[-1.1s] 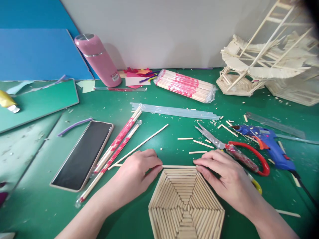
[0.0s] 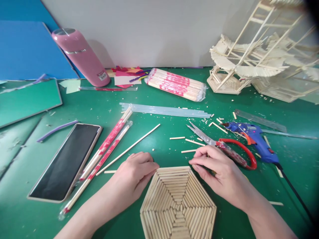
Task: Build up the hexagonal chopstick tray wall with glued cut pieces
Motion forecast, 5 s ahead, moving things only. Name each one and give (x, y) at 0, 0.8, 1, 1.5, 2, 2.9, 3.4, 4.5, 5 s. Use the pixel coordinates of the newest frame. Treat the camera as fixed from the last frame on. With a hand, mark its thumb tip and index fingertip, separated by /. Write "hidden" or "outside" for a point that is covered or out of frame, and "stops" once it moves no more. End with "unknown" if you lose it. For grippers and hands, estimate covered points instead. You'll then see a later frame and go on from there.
bare wooden chopstick: (148, 170) (149, 170) (149, 170) (149, 170) (148, 172) (148, 172) (147, 172) (160, 154) (176, 133)
scissors with red and yellow handles: (221, 147) (221, 147) (221, 147) (221, 147) (221, 147) (221, 147) (221, 147) (221, 151) (244, 155)
left hand: (154, 168)/(161, 174) (152, 170)/(162, 174) (152, 169)/(162, 175) (152, 171)/(162, 176) (154, 171)/(162, 176) (156, 171)/(158, 178) (156, 171)/(158, 179) (154, 162)/(158, 165) (179, 142)/(180, 144)
right hand: (198, 166)/(190, 165) (199, 168)/(189, 167) (199, 169)/(189, 168) (196, 170)/(190, 169) (196, 169)/(190, 170) (196, 169)/(190, 171) (196, 168)/(190, 171) (233, 170)/(233, 151) (242, 168)/(242, 152)

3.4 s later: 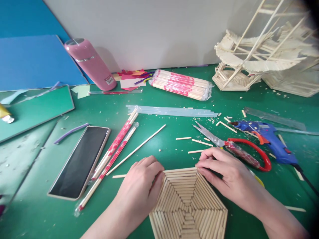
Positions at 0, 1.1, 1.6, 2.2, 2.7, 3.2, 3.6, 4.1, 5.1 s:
bare wooden chopstick: (155, 173) (167, 154) (183, 133) (198, 146) (207, 158) (222, 160) (217, 161) (224, 170) (214, 169)
scissors with red and yellow handles: (230, 146) (230, 151) (257, 155) (222, 174) (221, 177) (229, 191) (227, 189) (228, 189) (226, 194)
left hand: (163, 171)/(165, 179) (161, 162)/(166, 166) (187, 142)/(188, 144) (198, 154)/(196, 163) (204, 168)/(206, 174) (201, 173)/(207, 182) (201, 173)/(204, 181) (207, 184)/(208, 195) (208, 180)/(205, 193)
right hand: (204, 169)/(198, 171) (244, 171)/(243, 151) (255, 169)/(254, 152) (224, 198)/(234, 159) (219, 199)/(227, 161) (223, 217)/(221, 189) (222, 220)/(222, 189) (220, 219)/(218, 181) (218, 222)/(213, 177)

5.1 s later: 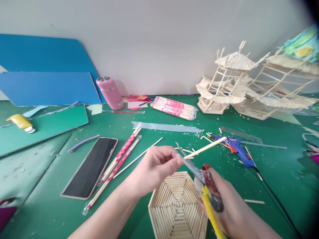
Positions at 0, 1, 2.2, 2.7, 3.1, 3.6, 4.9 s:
bare wooden chopstick: (189, 156) (188, 150) (186, 154) (187, 155) (187, 155) (159, 127) (175, 159)
scissors with red and yellow handles: (204, 184) (203, 178) (202, 181) (203, 180) (202, 180) (222, 170) (224, 160)
left hand: (186, 160)/(186, 170) (183, 155)/(184, 167) (185, 157)/(183, 166) (186, 158)/(185, 167) (186, 159)/(184, 167) (163, 135)/(164, 142) (175, 161)/(175, 170)
right hand: (198, 201)/(195, 171) (197, 194)/(193, 169) (199, 197)/(195, 175) (198, 199)/(194, 175) (200, 198)/(199, 183) (215, 178)/(216, 163) (186, 159)/(181, 160)

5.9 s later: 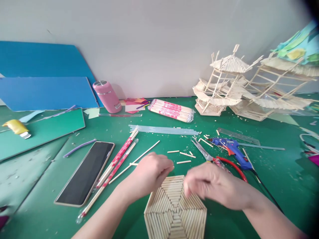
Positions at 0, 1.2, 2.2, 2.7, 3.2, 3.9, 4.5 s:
bare wooden chopstick: (137, 165) (144, 166) stops
short wooden chopstick piece: hidden (176, 170) (191, 225) (186, 226) stops
blue hot glue gun: (232, 148) (232, 148) (236, 146) (221, 158) (201, 176) (197, 178) (198, 177)
left hand: (172, 168)/(168, 177) (169, 171)/(172, 177) (179, 209)/(182, 213) (178, 207)/(181, 208) (178, 212)/(181, 207) (179, 207)/(181, 205) (178, 207)/(182, 204)
right hand: (187, 183)/(187, 198) (186, 168)/(182, 172) (240, 158)/(243, 157) unknown

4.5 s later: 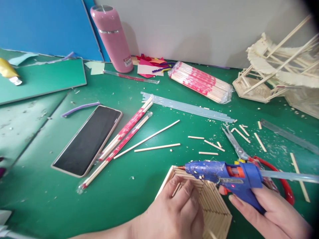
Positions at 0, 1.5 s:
right hand: (227, 199)/(223, 184) (235, 206)/(228, 186)

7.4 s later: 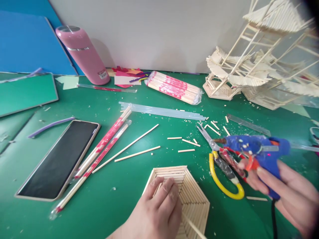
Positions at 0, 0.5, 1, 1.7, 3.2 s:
short wooden chopstick piece: (192, 226) (195, 223) (192, 208) (168, 186) (163, 170)
left hand: (177, 204)/(181, 202) (179, 209)/(181, 202) (181, 218)/(174, 226) (166, 195)/(162, 198) (153, 175)/(152, 182)

